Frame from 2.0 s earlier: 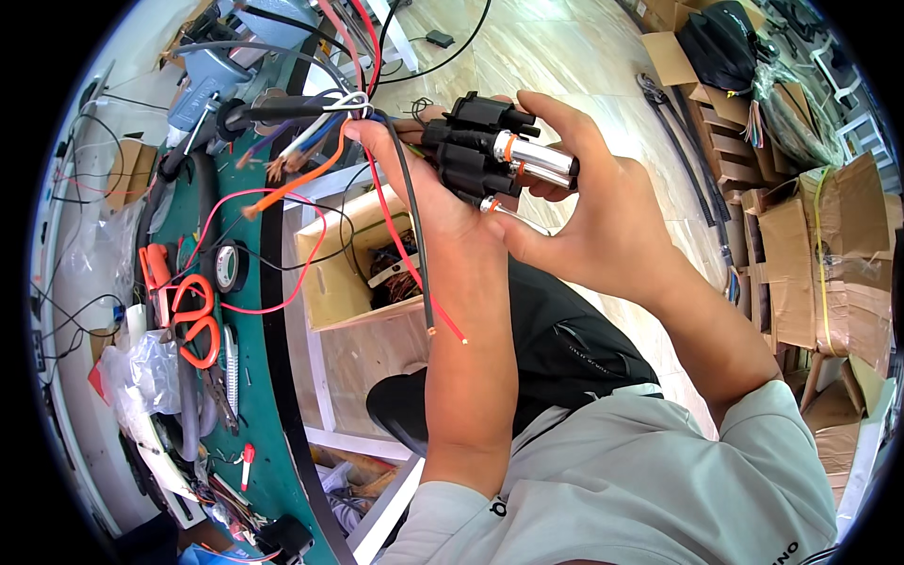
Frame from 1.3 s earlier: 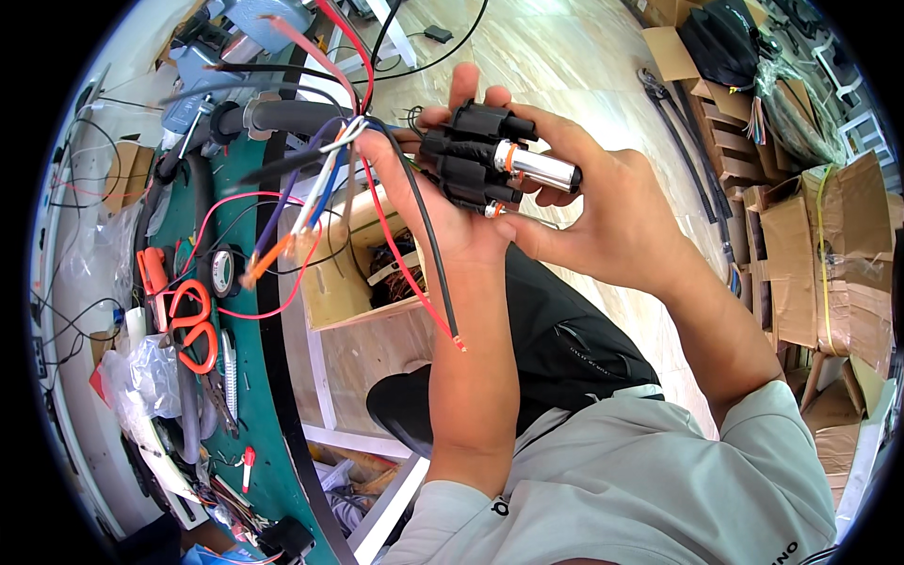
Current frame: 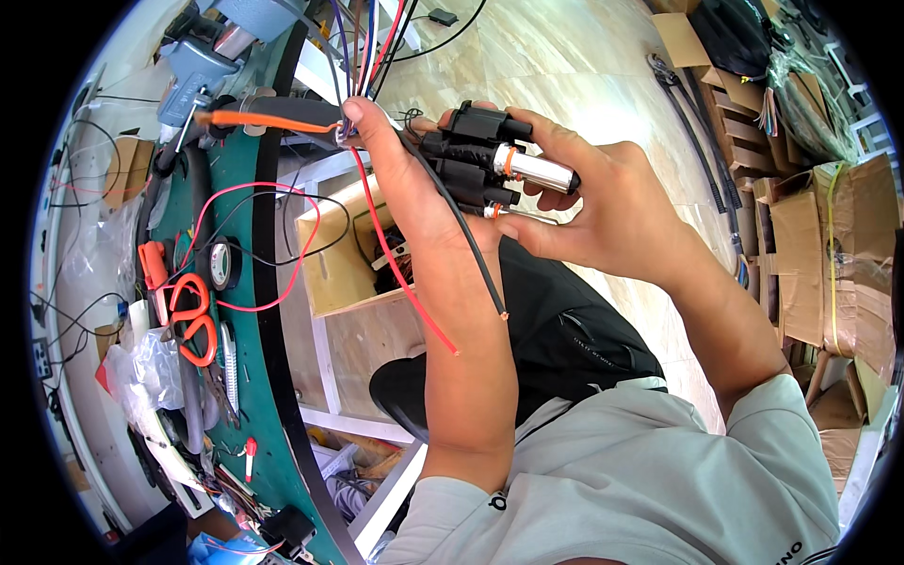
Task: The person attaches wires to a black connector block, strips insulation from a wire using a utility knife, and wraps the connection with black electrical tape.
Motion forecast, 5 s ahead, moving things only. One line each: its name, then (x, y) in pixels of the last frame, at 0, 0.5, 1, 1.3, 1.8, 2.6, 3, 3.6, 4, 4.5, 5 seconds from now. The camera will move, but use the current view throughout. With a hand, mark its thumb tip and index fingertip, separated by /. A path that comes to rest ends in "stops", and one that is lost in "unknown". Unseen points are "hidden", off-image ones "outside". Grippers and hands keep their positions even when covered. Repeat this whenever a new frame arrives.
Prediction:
multi-wire cable with black connector block: (473, 155) (464, 181) (478, 235) (482, 237) (486, 234) (485, 240) (487, 248) (483, 234) (481, 218) (483, 234) (452, 288)
silver utility knife: (230, 369) (230, 369) (230, 369) (230, 369) (230, 369) (230, 369) (230, 369) (230, 369) (230, 369) (230, 369) (225, 393)
left hand: (345, 116)/(424, 137) (334, 160)/(436, 136) (407, 238)/(435, 206) (426, 241)/(452, 245) (386, 255)/(417, 259) (390, 306)/(405, 270) (420, 306)/(416, 277) (430, 277)/(437, 263) (433, 263)/(441, 248) (441, 276)/(446, 259) (416, 317)/(440, 286)
right hand: (519, 221)/(508, 121) (504, 250)/(507, 132) (479, 296)/(485, 186) (485, 294)/(481, 196) (497, 288)/(492, 202) (511, 271)/(516, 190) (528, 258)/(502, 217) (424, 348)/(361, 300) (253, 355)/(240, 360) (233, 351)/(220, 350) (223, 369)/(217, 351)

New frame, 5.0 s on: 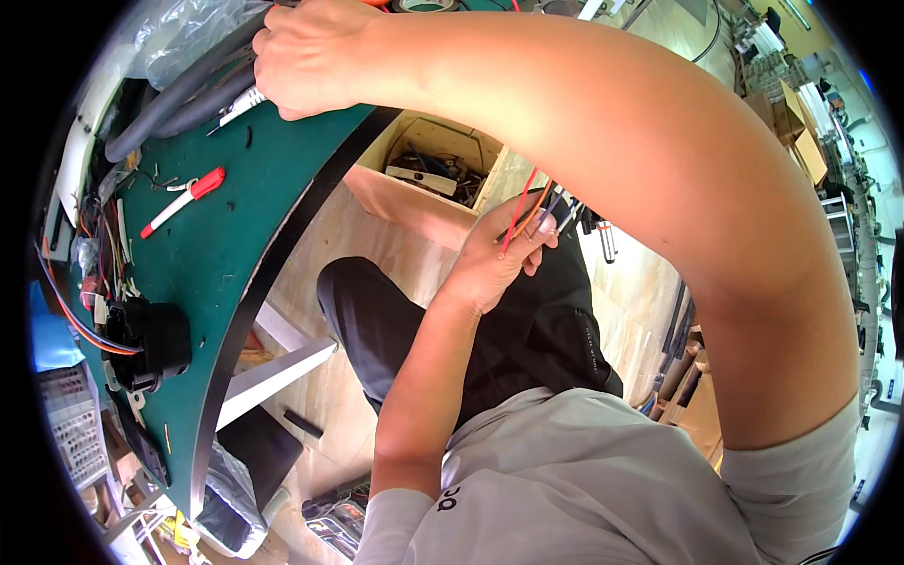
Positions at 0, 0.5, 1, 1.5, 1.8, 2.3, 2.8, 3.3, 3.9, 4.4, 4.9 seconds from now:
multi-wire cable with black connector block: (586, 216) (606, 198) (599, 206) (595, 205) (596, 209) (597, 207) (583, 215) (548, 222) (546, 218) (556, 215) (461, 224)
silver utility knife: (243, 103) (464, 81) (726, 167) (717, 218) (729, 216) (681, 225) (671, 228) (648, 216) (674, 232) (693, 182) (623, 157)
left hand: (550, 210)/(556, 210) (521, 197)/(549, 200) (526, 213)/(532, 198) (536, 221)/(537, 212) (534, 233)/(531, 198) (529, 237)/(526, 197) (500, 213)/(498, 191) (544, 219)/(548, 210) (592, 201)/(592, 200) (597, 229)/(609, 223) (487, 257)/(525, 259)
right hand: (280, 75)/(292, 58) outside (756, 152)/(734, 98) (721, 223)/(691, 199) (764, 190)/(725, 183) (679, 234)/(655, 241) (666, 217)/(651, 224) (673, 197)/(643, 197) (695, 215)/(673, 216) (703, 154)/(677, 164) (629, 121)/(597, 146)

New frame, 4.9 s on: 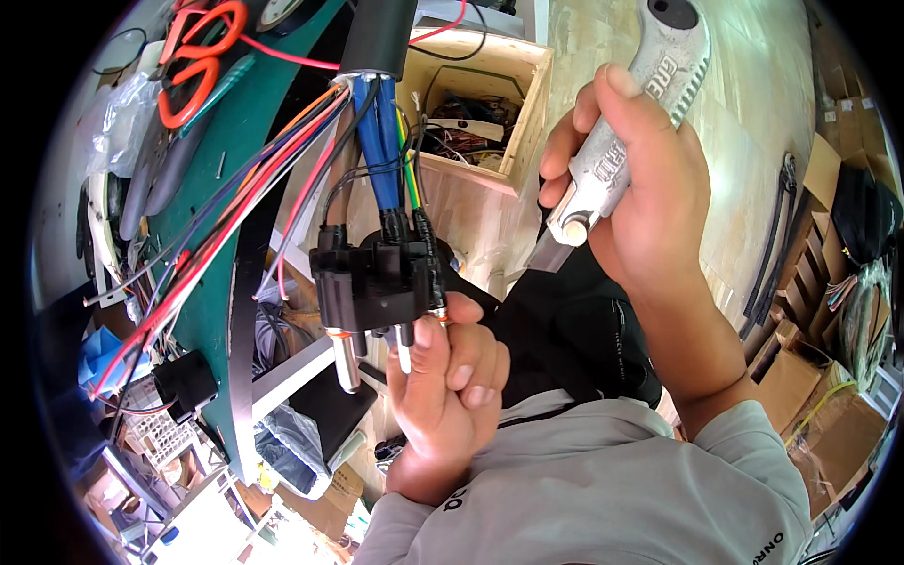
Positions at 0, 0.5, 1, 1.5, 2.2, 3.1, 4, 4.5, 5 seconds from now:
multi-wire cable with black connector block: (370, 282) (456, 245) (466, 245) (469, 245) (470, 245) (470, 244) (464, 240) (490, 236) (502, 219)
silver utility knife: (629, 127) (618, 145) (609, 135) (620, 128) (619, 122) (621, 107) (618, 105) (615, 47) (148, 252)
left hand: (407, 317)/(466, 309) (502, 278)/(543, 273) (516, 276)/(552, 271) (522, 274)/(554, 275) (527, 275)/(555, 283) (530, 275)/(554, 282) (522, 273)/(546, 280) (543, 255)/(567, 260) (548, 248)/(551, 253)
right hand: (612, 67)/(571, 118) (592, 101)/(557, 124) (583, 95)/(564, 141) (624, 91)/(587, 122) (575, 107)/(559, 101) (571, 93)/(560, 88) (584, 89)/(568, 86) outside/(573, 51) (145, 248)/(146, 215)

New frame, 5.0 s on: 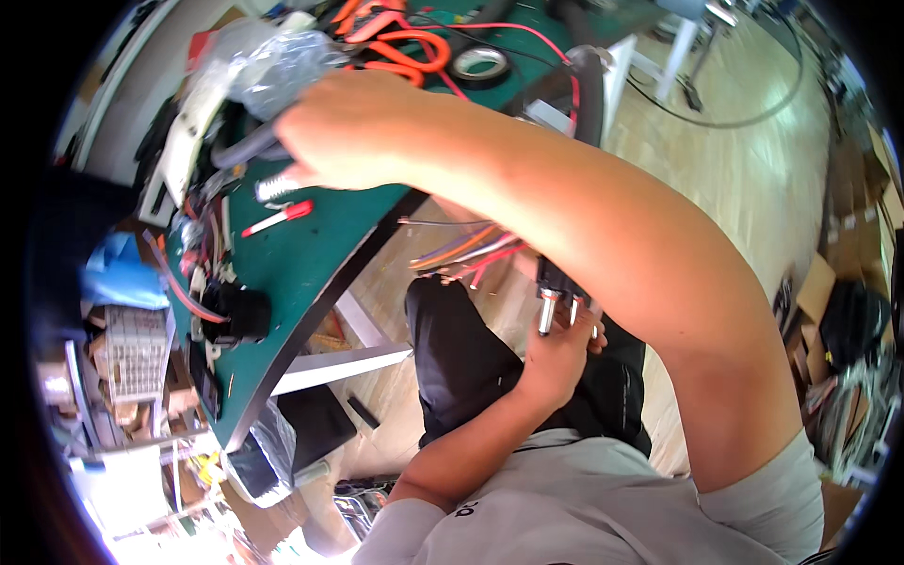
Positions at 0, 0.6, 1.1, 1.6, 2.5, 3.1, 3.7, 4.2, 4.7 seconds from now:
multi-wire cable with black connector block: (562, 277) (545, 281) (516, 278) (500, 280) (537, 282) stops
silver utility knife: (282, 184) (291, 204) stops
left hand: (591, 303)/(591, 309) (568, 304)/(573, 306) (533, 309)/(530, 317) (513, 306)/(530, 315) (569, 310)/(559, 299) (570, 309)/(564, 303) (571, 308)/(568, 306) (566, 302)/(571, 311) (562, 297)/(577, 312)
right hand: (299, 175)/(307, 153) (591, 295)/(581, 298) (583, 291)/(577, 303) (561, 293)/(547, 300) (579, 298)/(577, 305) (579, 300)/(576, 304) (574, 291)/(568, 303) (573, 297)/(571, 290) (576, 295)/(580, 290)

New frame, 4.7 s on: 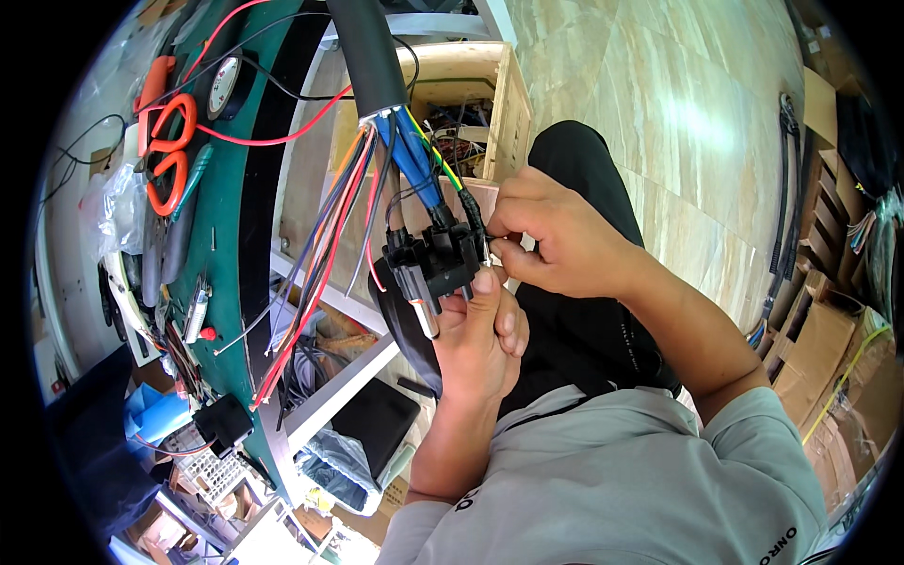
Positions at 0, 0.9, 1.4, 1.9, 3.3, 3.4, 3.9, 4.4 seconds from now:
multi-wire cable with black connector block: (434, 258) (445, 254) (496, 211) (501, 176) (422, 178) (418, 170) (434, 235) (448, 245)
silver utility knife: (198, 311) (198, 311) (198, 311) (162, 310) (436, 27) (425, 36) (604, 143) (608, 106)
left hand: (475, 267)/(507, 274) (481, 262)/(510, 265) (537, 227)/(530, 226) (537, 208)/(530, 208) (476, 226)/(465, 221) (464, 226)/(441, 211) (481, 259)/(465, 242) (526, 247)/(504, 208)
right hand: (500, 249)/(504, 240) (532, 203)/(515, 193) (198, 303)/(184, 292) (181, 289)/(175, 262) (441, 52)/(437, 62) (436, 61)/(422, 76) (597, 136)/(566, 160) (597, 94)/(563, 119)

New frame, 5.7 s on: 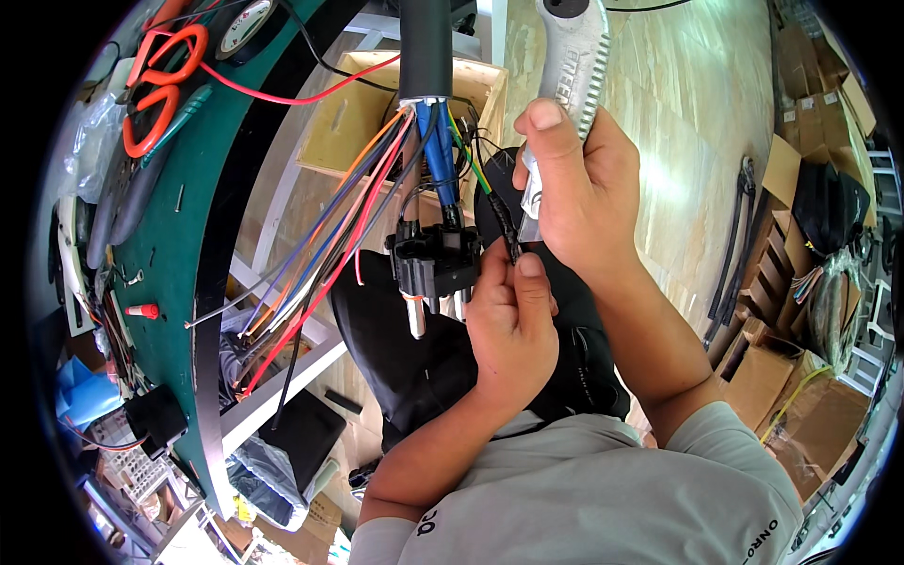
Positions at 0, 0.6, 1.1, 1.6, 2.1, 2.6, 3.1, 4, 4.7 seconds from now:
silver utility knife: (561, 99) (547, 90) (533, 82) (536, 72) (550, 67) (547, 60) (574, 96) (541, 83) (528, 63)
right hand: (540, 100)/(531, 143) (523, 91)/(524, 144) (504, 91)/(516, 130) (501, 82)/(513, 118) (513, 74)/(514, 110) (508, 70)/(508, 105) (549, 102)/(532, 137) (512, 93)/(517, 134) (495, 72)/(508, 116)

